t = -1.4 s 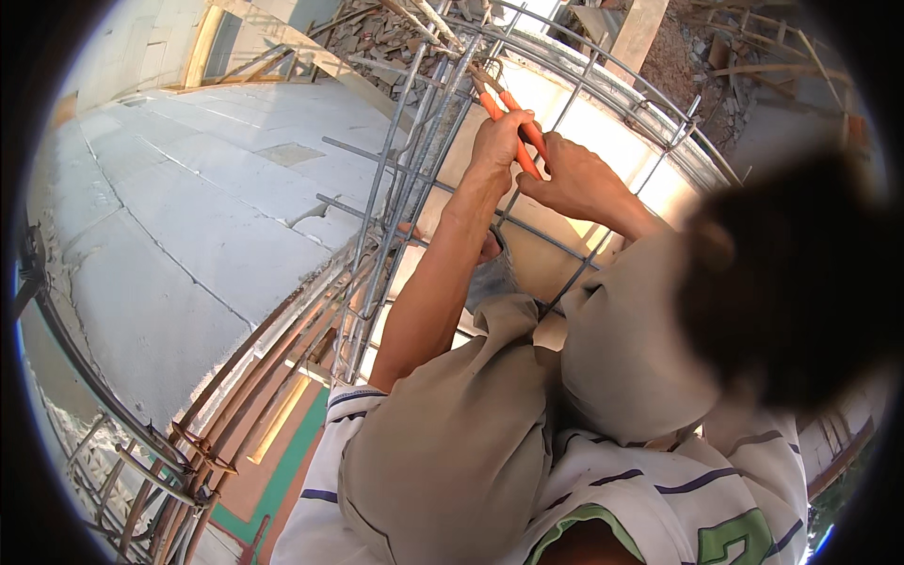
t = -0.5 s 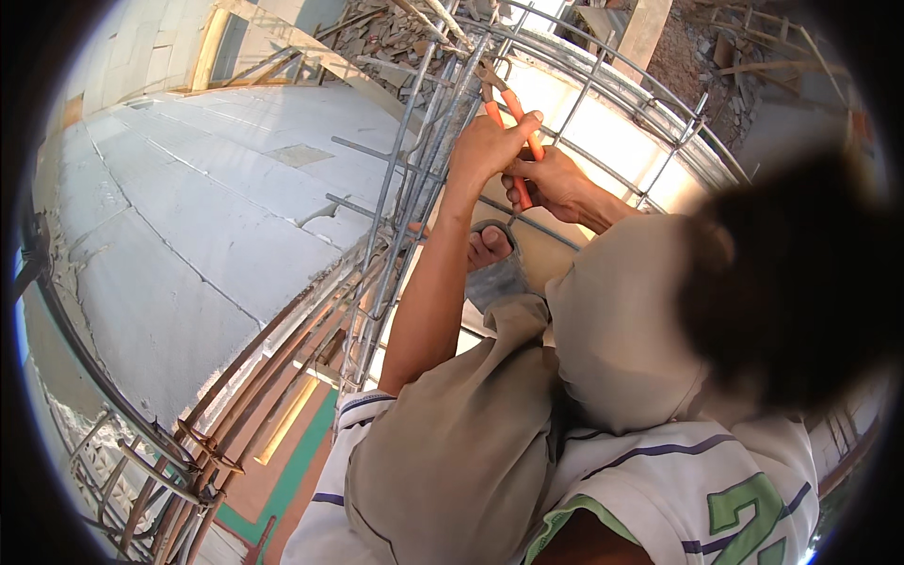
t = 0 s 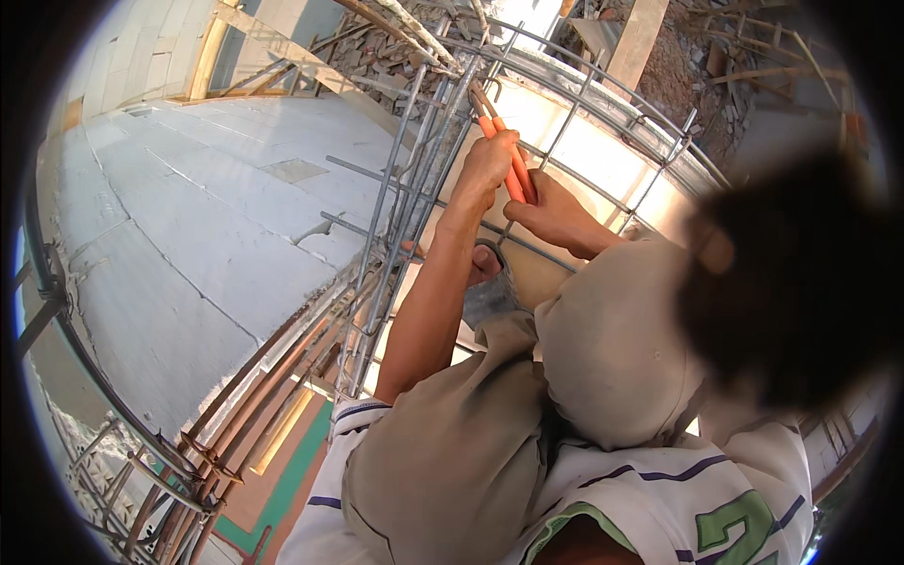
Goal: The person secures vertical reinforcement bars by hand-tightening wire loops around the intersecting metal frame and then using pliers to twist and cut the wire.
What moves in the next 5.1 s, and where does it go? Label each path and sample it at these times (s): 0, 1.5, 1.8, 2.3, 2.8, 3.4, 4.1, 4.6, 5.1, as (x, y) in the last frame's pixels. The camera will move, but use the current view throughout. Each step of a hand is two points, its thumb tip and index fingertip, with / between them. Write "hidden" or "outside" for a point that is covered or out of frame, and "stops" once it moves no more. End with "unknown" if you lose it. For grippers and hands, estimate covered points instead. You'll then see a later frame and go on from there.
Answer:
left hand: (514, 133)/(520, 153) (524, 126)/(532, 146) (516, 118)/(523, 154) (501, 119)/(527, 136) (524, 125)/(516, 157) (502, 118)/(522, 141) (480, 131)/(507, 143) (481, 124)/(509, 139) (486, 120)/(514, 139)
right hand: (505, 205)/(515, 206) (525, 175)/(509, 189) (536, 175)/(502, 187) (532, 140)/(510, 168) (521, 187)/(497, 186) (515, 164)/(502, 173) (499, 172)/(479, 172) (503, 163)/(475, 183) (492, 160)/(488, 189)

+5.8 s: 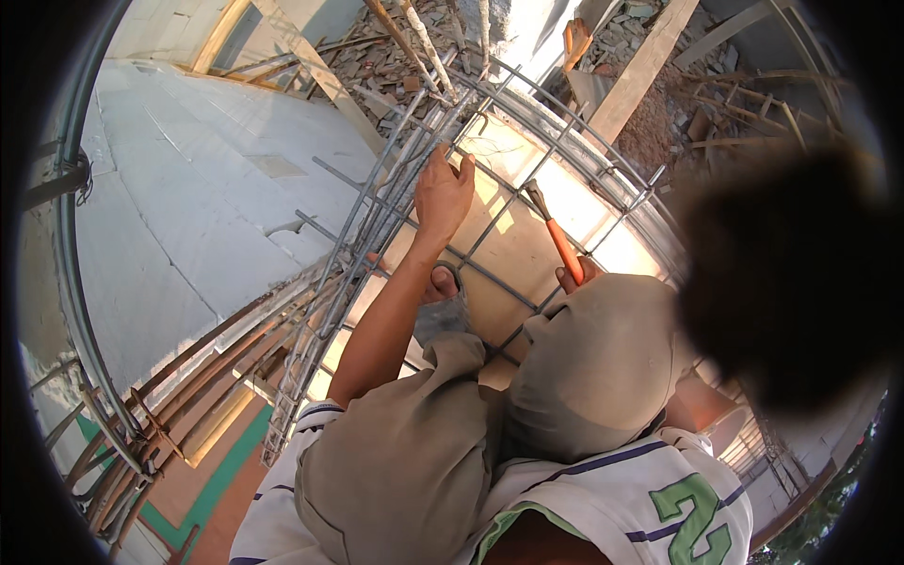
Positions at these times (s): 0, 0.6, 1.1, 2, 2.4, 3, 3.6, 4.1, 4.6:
orange-handled pliers: (559, 237) (539, 268) stops
length of thin tie wire: hidden hidden hidden hidden hidden hidden hidden (655, 415) (627, 410)
thin wire offcut: (487, 148) (487, 148) (493, 143) (653, 170) hidden hidden hidden hidden hidden
left hand: (469, 159)/(446, 150) (462, 172)/(457, 165) (460, 172)/(459, 165) (498, 142)/(486, 121) (499, 120)/(490, 121) (507, 125)/(500, 115) (505, 137)/(506, 130) (489, 111)/(495, 104) (502, 151)/(513, 139)
right hand: (562, 275)/(569, 277) (517, 179)/(524, 156) (510, 154)/(513, 148) (664, 181)/(668, 170) (532, 196)/(528, 191) (543, 217)/(538, 212) (578, 257)/(574, 250) (625, 355)/(622, 346) (615, 419)/(611, 419)

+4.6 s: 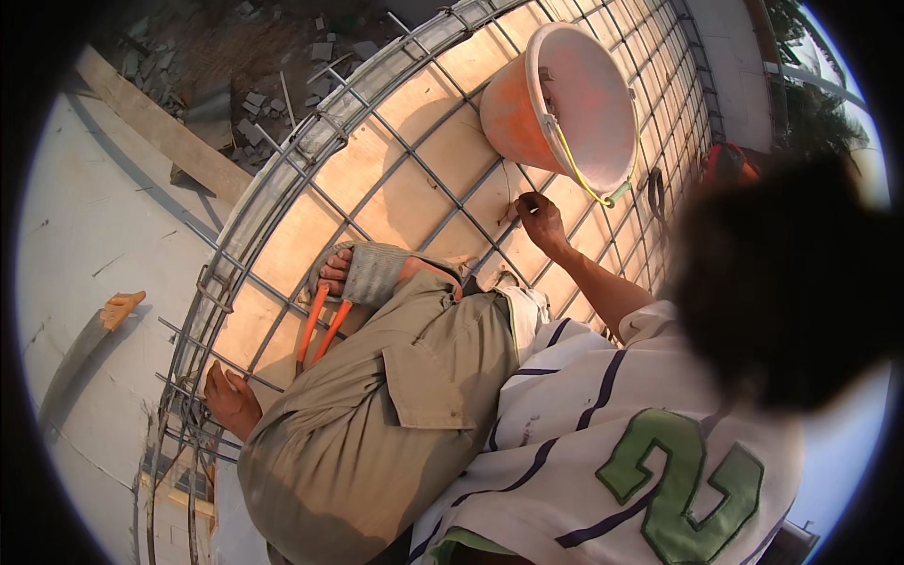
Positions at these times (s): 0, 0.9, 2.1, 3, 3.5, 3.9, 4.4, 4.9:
length of thin tie wire: (508, 195) (300, 300) (236, 401) (238, 372) (236, 408) (239, 418) (238, 422) (232, 422)
left hand: (225, 372)/(214, 361) (305, 314)/(290, 291) (268, 374)/(266, 358) (224, 374)/(215, 374) (235, 462)/(232, 455) (231, 427)/(225, 411) (227, 409)/(224, 396) (226, 413)/(225, 404)
right hand: (521, 201)/(522, 200) (340, 266)/(338, 259) (235, 376)/(242, 370) (226, 356)/(229, 346) (226, 397)/(224, 380) (225, 408)/(225, 392) (223, 405)/(234, 402) (218, 405)/(228, 405)

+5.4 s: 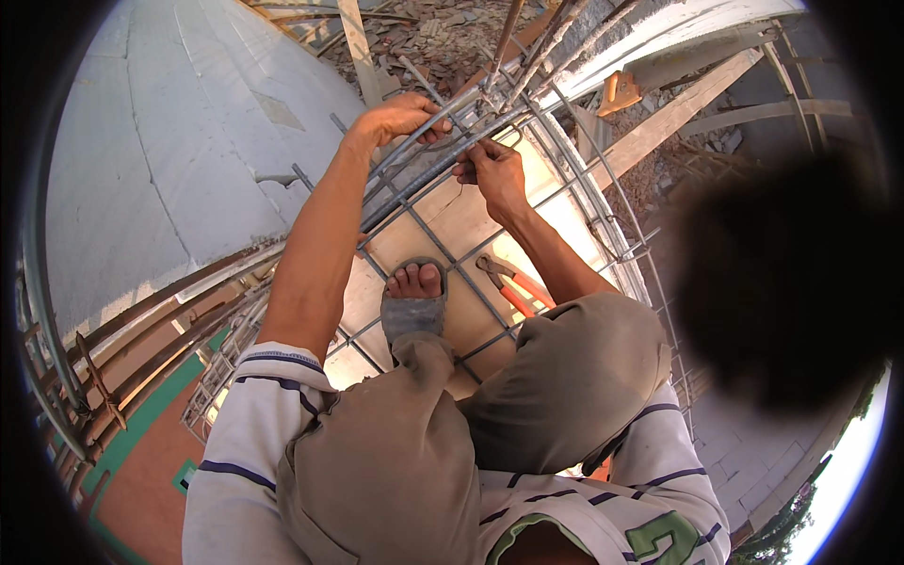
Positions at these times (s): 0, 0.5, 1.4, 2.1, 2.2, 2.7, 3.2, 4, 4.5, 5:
length of thin tie wire: (468, 158) (468, 147) (470, 139) (466, 163) (466, 163) (468, 162) (468, 159) (482, 147) (494, 139) (484, 153)
left hand: (455, 125)/(447, 130) (461, 119)/(450, 129) (468, 121)/(456, 135) (466, 188)/(453, 187) (463, 183)/(454, 182) (473, 196)/(472, 186) (458, 191)/(463, 191) (473, 163)/(483, 157) (508, 156)/(516, 160) (477, 172)/(484, 171)
right hand: (473, 146)/(461, 152) (477, 144)/(470, 146) (468, 136)/(470, 147) (470, 138)/(468, 150) (469, 138)/(470, 153) (473, 144)/(479, 146) (484, 134)/(489, 135) (481, 145)/(485, 147) (482, 142)/(490, 144) (500, 132)/(494, 136)

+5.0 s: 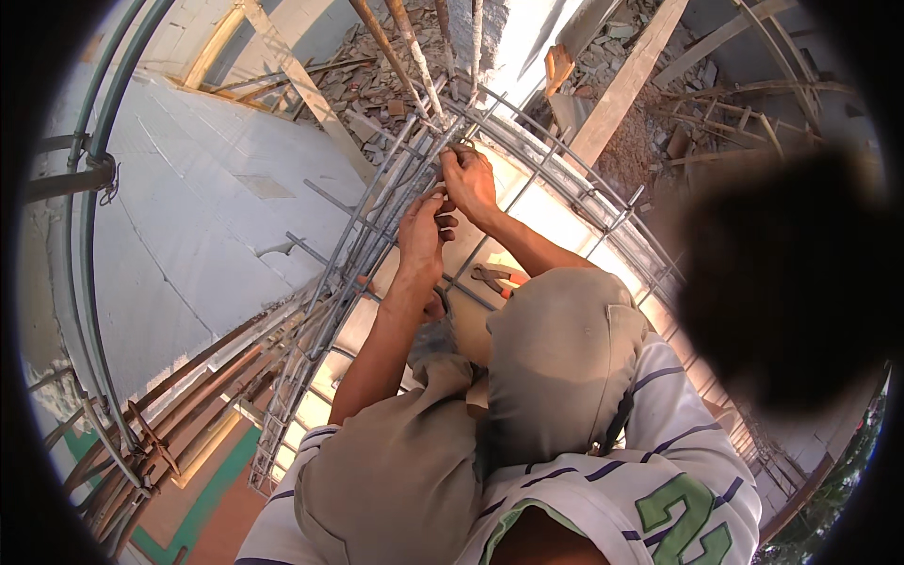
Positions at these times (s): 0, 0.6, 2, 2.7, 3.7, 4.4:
orange-handled pliers: (503, 280) (503, 280) (467, 224) (466, 222) (466, 209) (475, 185)
length of thin tie wire: (441, 175) (465, 199) (437, 183) (446, 176) (439, 176) (409, 173)
left hand: (437, 196)/(446, 192) (449, 169)/(454, 168) (423, 187)/(412, 197) (420, 184)/(406, 194) (418, 187)/(425, 199) (467, 165)/(474, 170)
right hand: (448, 151)/(447, 156) (490, 257)/(489, 227) (478, 231)/(450, 218) (471, 231)/(446, 221) (472, 207)/(446, 208) (492, 212)/(513, 180)

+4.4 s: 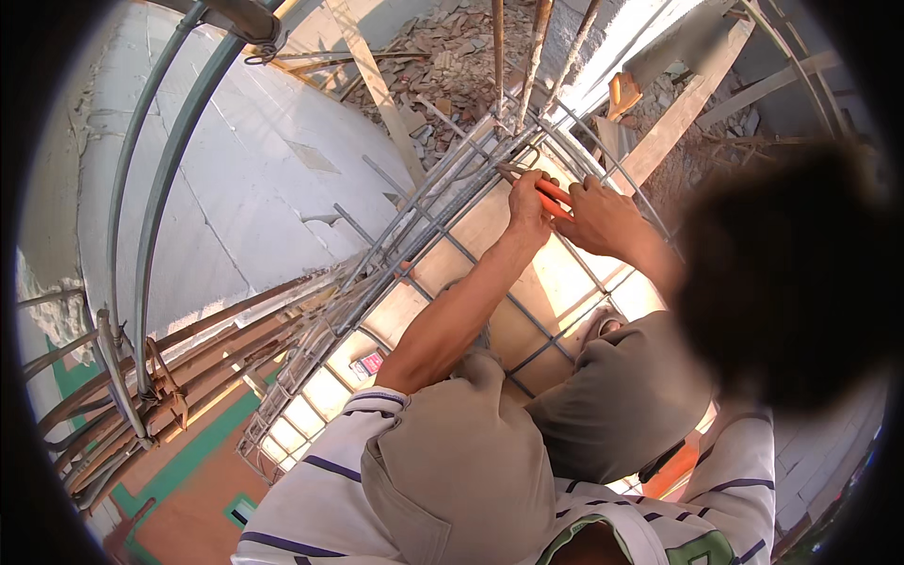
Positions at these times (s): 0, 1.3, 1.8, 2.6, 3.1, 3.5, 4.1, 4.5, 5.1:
orange-handled pliers: (544, 192) (547, 198) (559, 186) (557, 191) (551, 184) (566, 184) (554, 177) (564, 182) (550, 172)
left hand: (537, 172)/(543, 178) (523, 178)/(555, 175) (534, 149)/(543, 158) (540, 153)/(547, 166) (538, 154)/(551, 165) (537, 153)/(553, 168) (542, 154)/(557, 167) (551, 150)/(554, 160) (527, 154)/(539, 160)
right hand: (556, 221)/(580, 195) (564, 192)/(548, 205) (567, 176)/(568, 195) (547, 198)/(558, 214) (580, 214)/(581, 199) (564, 199)/(565, 206) (571, 199)/(578, 199) (592, 204)/(602, 186) (580, 198)/(581, 179)

